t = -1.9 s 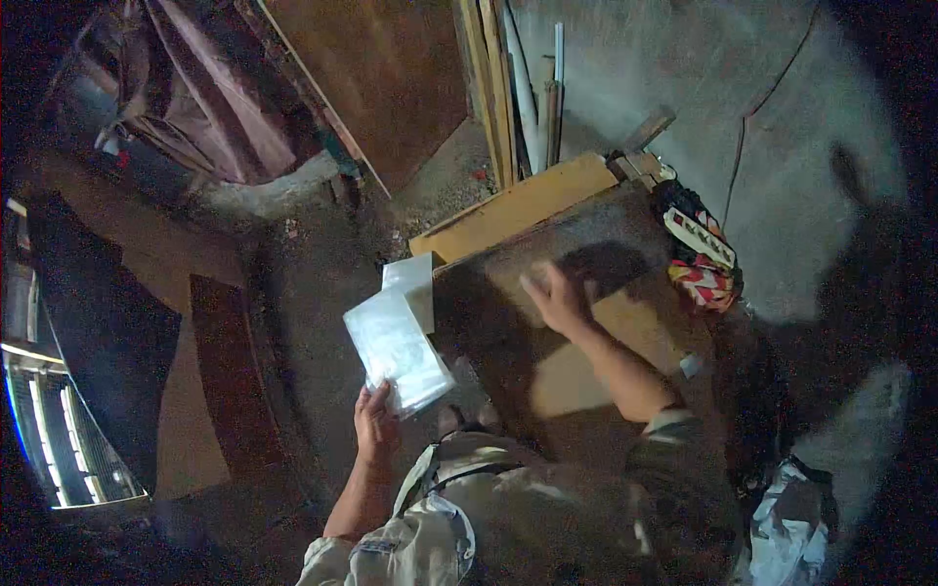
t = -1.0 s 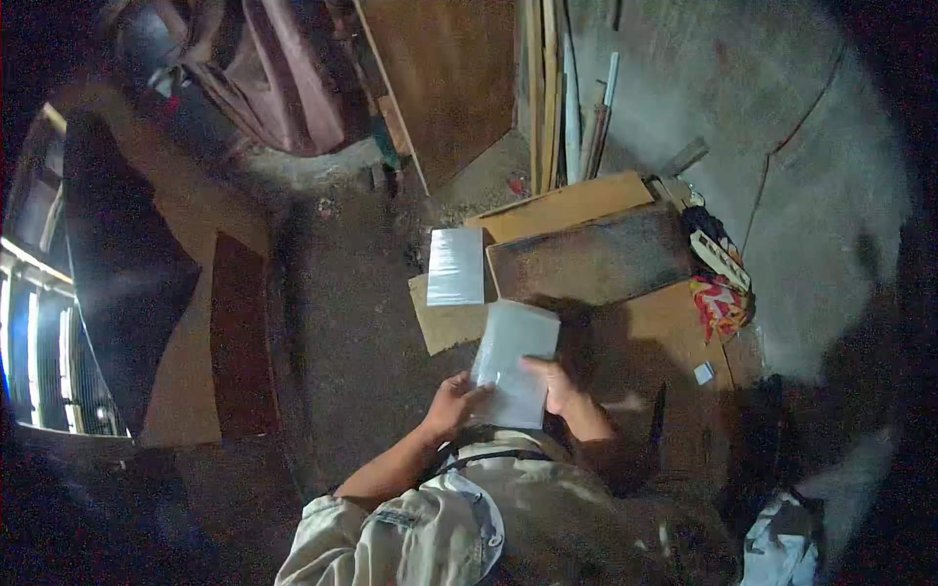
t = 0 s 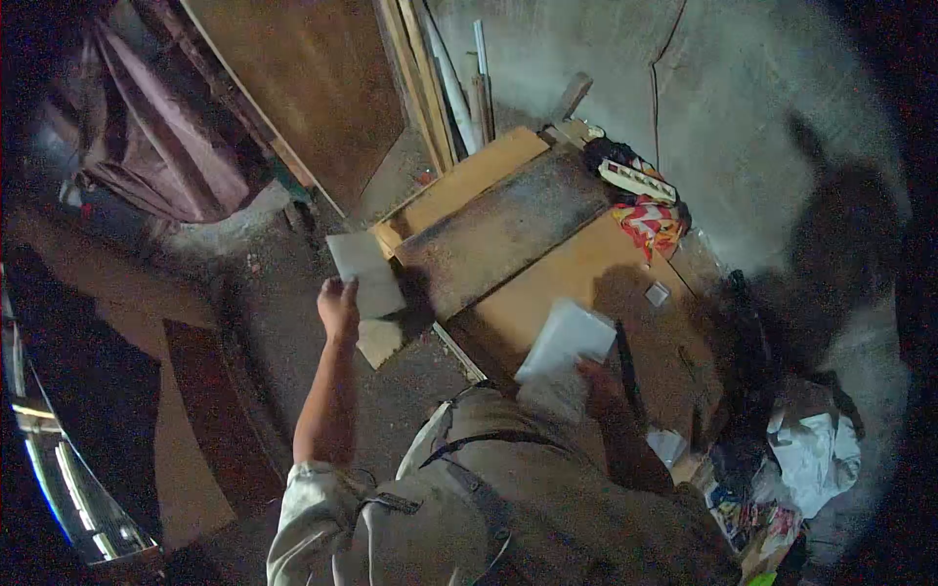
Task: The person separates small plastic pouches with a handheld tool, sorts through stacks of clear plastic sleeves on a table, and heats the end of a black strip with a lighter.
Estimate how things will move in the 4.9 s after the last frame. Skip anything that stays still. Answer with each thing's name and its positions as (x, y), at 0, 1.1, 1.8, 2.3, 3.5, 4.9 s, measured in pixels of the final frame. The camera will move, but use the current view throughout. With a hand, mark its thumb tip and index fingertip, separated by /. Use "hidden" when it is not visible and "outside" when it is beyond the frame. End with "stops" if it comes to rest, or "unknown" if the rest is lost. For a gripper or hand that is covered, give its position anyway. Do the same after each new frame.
thick stack of plastic sleeves: (564, 359) (486, 359) (458, 357) (539, 333) (556, 338) (524, 352)
left hand: (352, 281)/(350, 280) (474, 372)/(463, 353) (453, 372)/(435, 352) (487, 372)/(483, 358) (472, 389)/(471, 370) (456, 383)/(462, 373)
right hand: (577, 362)/(572, 354) (497, 349)/(501, 323) (473, 361)/(489, 331) (559, 338)/(565, 312) (574, 340)/(576, 318) (542, 350)/(545, 320)

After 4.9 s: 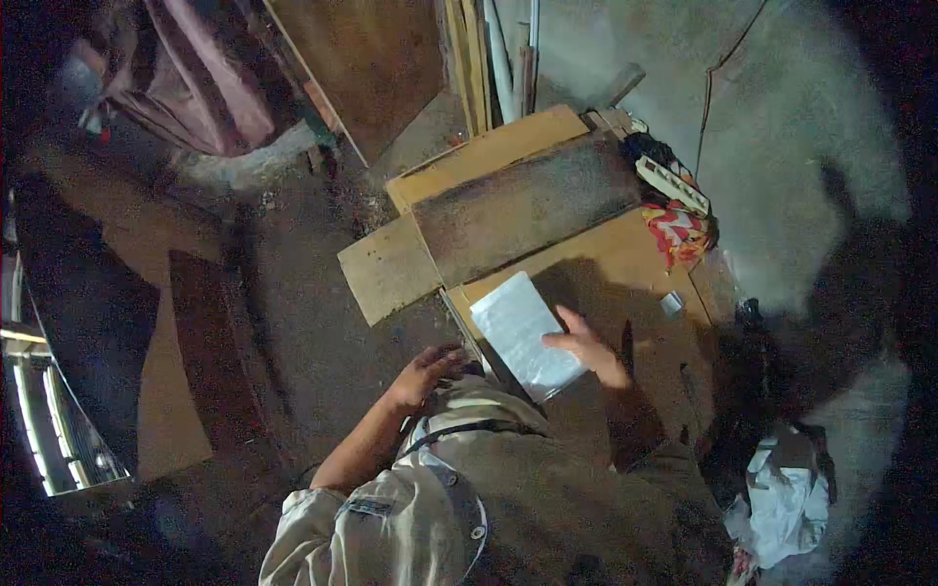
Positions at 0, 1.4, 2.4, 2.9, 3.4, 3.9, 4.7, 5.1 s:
thick stack of plastic sleeves: (526, 335) (430, 314) (352, 263) (367, 252) (353, 257) (370, 285) stops
thin folded bundle of plastic sleeves: hidden hidden hidden hidden (448, 265) (516, 293) (539, 300) (535, 300)
left hand: (450, 356)/(458, 346) (432, 333)/(431, 312) (389, 299)/(364, 280) (392, 299)/(363, 274) (389, 304)/(362, 280) (369, 293)/(353, 287) (382, 327)/(375, 323) (383, 335)/(401, 332)
right hand: (544, 337)/(554, 307) (474, 311)/(472, 288) (405, 280)/(411, 240) (411, 263)/(412, 230) (470, 271)/(481, 243) (543, 304)/(546, 276) (566, 312)/(569, 287) (562, 313)/(564, 288)

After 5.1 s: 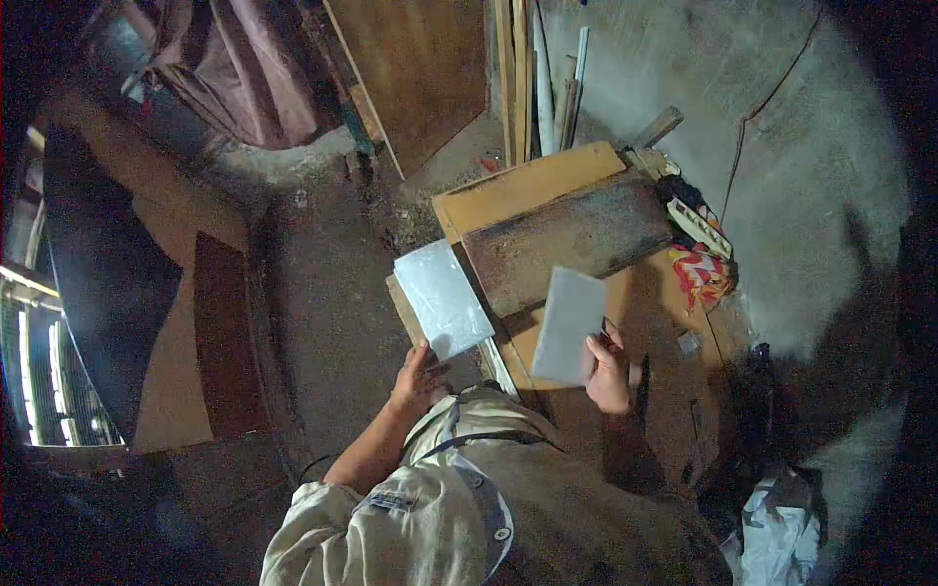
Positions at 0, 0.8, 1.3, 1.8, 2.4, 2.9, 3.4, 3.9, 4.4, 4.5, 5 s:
thin folded bundle of plastic sleeves: (569, 325) (524, 347) (497, 336) (486, 325) (475, 330) (479, 335) (498, 332) (511, 345) (515, 331) (525, 329) (503, 305)
left hand: (420, 343)/(435, 343) (494, 359)/(499, 359) (469, 333)/(475, 333) (459, 315)/(484, 309) (445, 315)/(467, 307) (461, 321)/(475, 316) (484, 331)/(468, 311) (517, 380)/(509, 322) (481, 344)/(494, 342) (480, 343)/(491, 341) (438, 311)/(468, 303)
right hand: (593, 339)/(597, 316) (556, 351)/(554, 338) (548, 355)/(540, 350) (539, 402)/(536, 373) (520, 401)/(513, 385) (519, 395)/(516, 393) (530, 384)/(531, 383) (526, 391)/(533, 390) (550, 364)/(550, 367) (556, 360)/(553, 361) (567, 367)/(555, 364)

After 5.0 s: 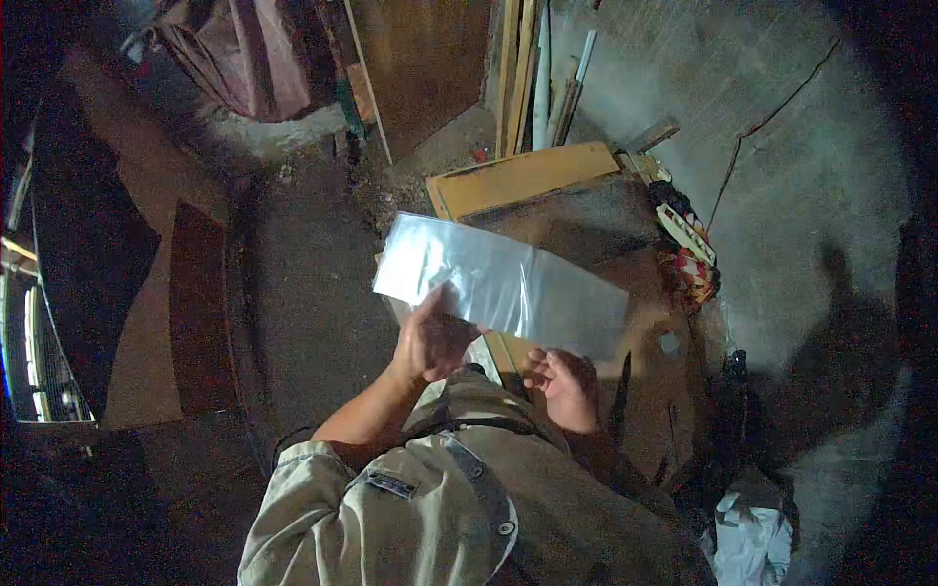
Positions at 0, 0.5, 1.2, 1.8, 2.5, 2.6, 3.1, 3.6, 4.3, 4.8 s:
thin folded bundle of plastic sleeves: (501, 286) (497, 303) (553, 321) (572, 320) (564, 320) (571, 337) (624, 332) (672, 364) (653, 320) (621, 302)
long clear plastic sleeve: hidden hidden hidden hidden hidden (511, 298) (532, 262) (570, 277) (660, 323) (634, 337)
left hand: (437, 287)/(465, 282) (478, 313)/(485, 318) (484, 321)/(505, 317) (475, 318)/(487, 324) (471, 290)/(477, 296) (455, 278)/(461, 282) (448, 234)/(456, 231) (509, 210)/(518, 208) (637, 250)/(645, 255) (606, 262)/(612, 266)
right hand: (562, 352)/(549, 349) (595, 335)/(599, 313) (595, 328)/(586, 332) (609, 324)/(604, 325) (581, 360)/(599, 316) (593, 355)/(609, 317) (646, 363)/(663, 338) (696, 365)/(702, 355) (659, 340)/(673, 335) (639, 322)/(653, 322)

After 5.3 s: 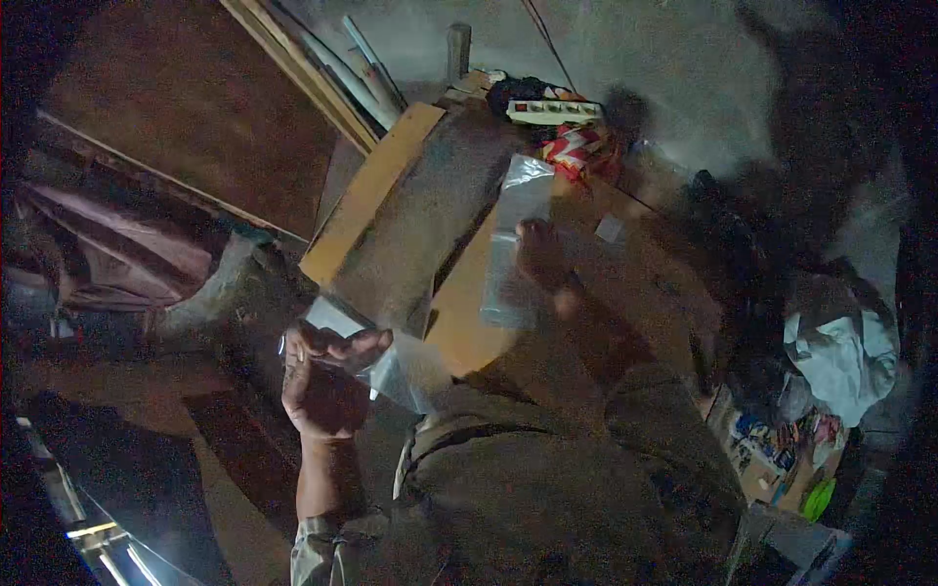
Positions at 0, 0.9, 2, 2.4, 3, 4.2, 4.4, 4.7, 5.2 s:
thin folded bundle of plastic sleeves: (514, 239) (643, 164) (643, 197) stops
clear plastic sleeve: hidden hidden hidden hidden (526, 371) (530, 343) (514, 381) (517, 388) (674, 210)
long clear plastic sleeve: (391, 369) (408, 373) (434, 379) (410, 358) (394, 314) (385, 334) (383, 345) (385, 349) (366, 364)
left hand: (302, 369)/(308, 326) (316, 370)/(329, 340) (351, 364)/(371, 368) (319, 361)/(324, 330) (296, 343)/(288, 307) (289, 321)/(288, 310) (311, 320)/(321, 314) (303, 318)/(314, 315) (253, 343)/(258, 329)
right hand: (521, 245)/(523, 229) (679, 185)/(684, 182) (485, 353)/(433, 346) (505, 364)/(473, 365) (554, 338)/(536, 329) (550, 335)/(548, 321) (530, 354)/(515, 316) (553, 342)/(525, 343) (701, 219)/(703, 215)

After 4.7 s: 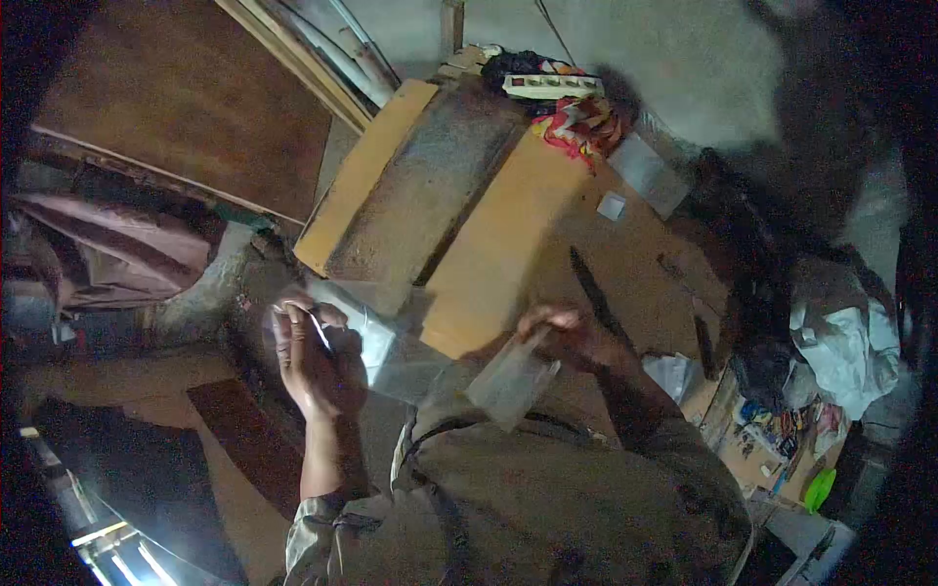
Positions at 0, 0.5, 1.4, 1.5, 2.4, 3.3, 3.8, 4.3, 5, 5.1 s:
clear plastic sleeve: (514, 378) (680, 188) (645, 177) stops
long clear plastic sleeve: (374, 340) (356, 355) (323, 354) (324, 371) (392, 359) (373, 344) (370, 352) (369, 318) (355, 296) (340, 279)
left hand: (287, 311)/(298, 307) (239, 339)/(244, 324) (299, 378)/(326, 356) (292, 387)/(313, 364) (368, 389)/(353, 353) (386, 397)/(371, 375) (344, 384)/(327, 362) (345, 369)/(330, 345) (301, 332)/(280, 304) (283, 320)/(260, 290)
right hand: (552, 328)/(524, 328) (708, 199)/(709, 195) (473, 270)/(476, 254) (455, 301)/(443, 289) (433, 364)/(428, 349) (429, 357)/(415, 327) (441, 322)/(439, 278) (450, 304)/(442, 267) (459, 263)/(449, 218) (438, 236)/(432, 191)

